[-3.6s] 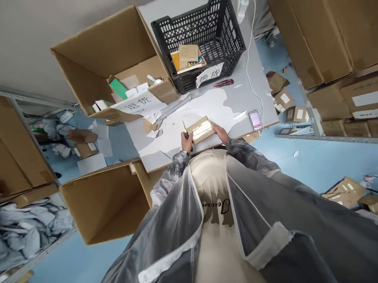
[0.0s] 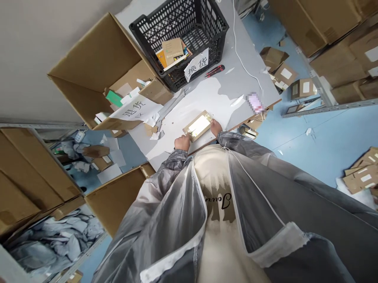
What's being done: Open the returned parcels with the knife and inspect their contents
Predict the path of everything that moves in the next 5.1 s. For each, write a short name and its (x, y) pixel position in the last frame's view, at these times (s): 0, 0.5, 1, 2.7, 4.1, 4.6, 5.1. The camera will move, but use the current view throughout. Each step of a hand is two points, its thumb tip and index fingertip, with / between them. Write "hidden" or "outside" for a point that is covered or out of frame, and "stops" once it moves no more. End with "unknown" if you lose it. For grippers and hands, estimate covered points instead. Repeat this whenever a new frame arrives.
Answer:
small cardboard parcel with white label: (200, 125) (199, 128) (202, 123) hidden (211, 111) (215, 111) (216, 115)
yellow and black utility knife: (188, 136) (188, 137) (188, 137) (189, 141) (198, 126) (200, 124) (202, 130)
left hand: (187, 139)/(188, 134) (189, 141)/(189, 137) (187, 140)/(188, 138) (191, 144)/(189, 141) (197, 128)/(199, 127) (200, 125)/(199, 122) (203, 132)/(202, 128)

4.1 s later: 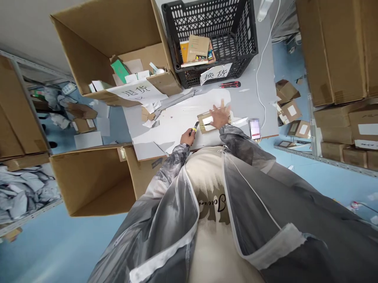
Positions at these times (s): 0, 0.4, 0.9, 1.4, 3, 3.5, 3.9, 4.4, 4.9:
small cardboard parcel with white label: (212, 120) (215, 122) (215, 126) (212, 133) (207, 136) (206, 136) (202, 135) (202, 134) (193, 132)
yellow and black utility knife: (194, 129) (197, 128) (197, 135) (193, 124) (196, 123) (195, 121) (204, 114) (202, 121) (208, 130)
left hand: (193, 131)/(195, 131) (197, 129)/(197, 126) (197, 137)/(197, 133) (202, 125)/(195, 125) (206, 127)/(198, 121) (205, 127)/(198, 122) (204, 124)/(205, 112) (203, 129)/(201, 120) (217, 133)/(213, 129)
right hand: (210, 123)/(210, 110) (211, 122)/(208, 117) (213, 117)/(211, 118) (212, 120)/(212, 120) (210, 127)/(209, 120) (207, 128)/(208, 120) (209, 126)/(210, 124) (207, 128)/(204, 125) (207, 123)/(203, 128)

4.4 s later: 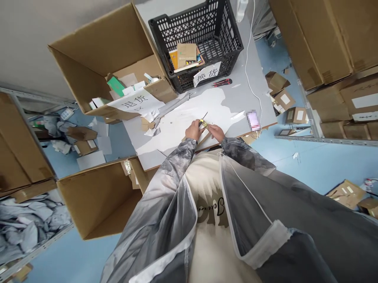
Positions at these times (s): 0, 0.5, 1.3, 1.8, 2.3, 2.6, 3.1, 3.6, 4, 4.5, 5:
small cardboard parcel with white label: (204, 134) (195, 133) (193, 135) (193, 136) (193, 138) (197, 141) (200, 141) (197, 140) (195, 140) (192, 128) (191, 127)
yellow and black utility knife: (201, 122) (209, 129) (208, 130) (209, 130) (208, 130) (209, 133) (210, 136) (211, 137) (215, 137) stops
left hand: (204, 129)/(200, 121) (218, 130)/(213, 128) (198, 131)/(196, 124) (194, 132)/(195, 125) (196, 134)/(197, 128) (197, 137)/(199, 131) (198, 135)/(199, 133) (195, 130)/(194, 129) (206, 148)/(204, 143) (198, 137)/(199, 132) (197, 135)/(198, 131)
right hand: (207, 127)/(204, 125) (207, 122)/(204, 128) (210, 130)/(211, 136) (209, 130)/(212, 135) (209, 131)/(211, 135) (211, 135)/(212, 137) (212, 138)/(213, 140) (214, 138)/(214, 140) (216, 138)/(216, 140) (217, 138)/(217, 140) (214, 136)/(214, 139)

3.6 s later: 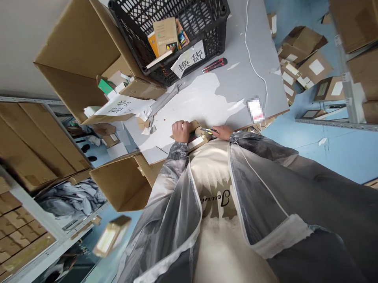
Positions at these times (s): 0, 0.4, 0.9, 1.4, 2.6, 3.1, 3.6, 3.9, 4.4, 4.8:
small cardboard parcel with white label: (192, 136) (190, 136) (187, 123) stops
yellow and black utility knife: (209, 130) (213, 130) (214, 131) (212, 129) (205, 129) (207, 124) (207, 123) (206, 123) stops
left hand: (191, 125)/(191, 123) (203, 143)/(201, 137) (195, 132)/(196, 126) (193, 129)/(195, 125) (197, 130)/(196, 132) (199, 128)/(201, 129) stops
right hand: (211, 132)/(213, 133) (214, 132)/(215, 133) (214, 132)/(216, 133) (211, 130)/(213, 132) (206, 128)/(209, 134) (209, 126)/(212, 126) (206, 124)/(209, 127) (205, 123)/(209, 127) (209, 127)/(210, 127) (206, 129)/(208, 129)

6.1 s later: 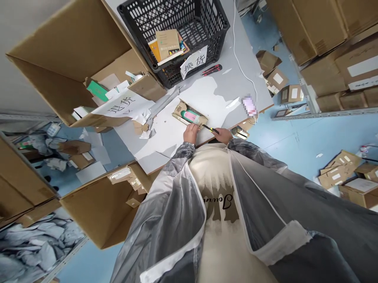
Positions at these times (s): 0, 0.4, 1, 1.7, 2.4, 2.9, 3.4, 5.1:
small cardboard parcel with white label: (190, 116) (189, 117) (189, 116) (190, 117) (196, 116) (199, 115) (201, 118) (206, 124)
yellow and black utility knife: (213, 130) (207, 132) (204, 134) (206, 132) (224, 123) (217, 112) hidden (224, 126)
left hand: (198, 128)/(200, 129) (195, 127)/(198, 129) (194, 126)/(197, 128) (186, 123)/(181, 116) (178, 116)/(178, 118) (197, 126)/(192, 118) (198, 123)/(197, 112) (208, 126)/(198, 125)
right hand: (212, 132)/(213, 133) (208, 134)/(208, 137) (205, 137)/(205, 138) (206, 134)/(206, 137) (222, 126)/(223, 130) (207, 119)/(214, 115) unknown

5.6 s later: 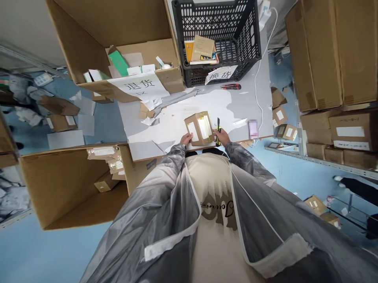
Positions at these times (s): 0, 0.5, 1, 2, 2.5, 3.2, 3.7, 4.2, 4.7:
small cardboard parcel with white label: (200, 129) (193, 130) (206, 126) (203, 131) (202, 127) (200, 125) (204, 126) (208, 125) (208, 129)
yellow and black utility knife: (218, 132) (211, 133) (220, 127) (203, 130) (203, 125) (192, 128) (184, 132) (189, 133) (189, 135)
left hand: (195, 131)/(193, 137) (195, 127)/(188, 123) (211, 125)/(209, 119) (204, 131)/(202, 127) (200, 129)/(202, 123) (188, 132)/(193, 127) (181, 136)/(185, 131) (186, 136)/(190, 131) (187, 139)/(189, 133)
right hand: (212, 129)/(216, 130) (203, 128)/(208, 133) (216, 119)/(218, 125) (208, 134)/(210, 130) (209, 129)/(210, 126) (214, 127)/(214, 127) (218, 127)/(216, 128) (203, 129)/(203, 119) (202, 126)/(204, 119)

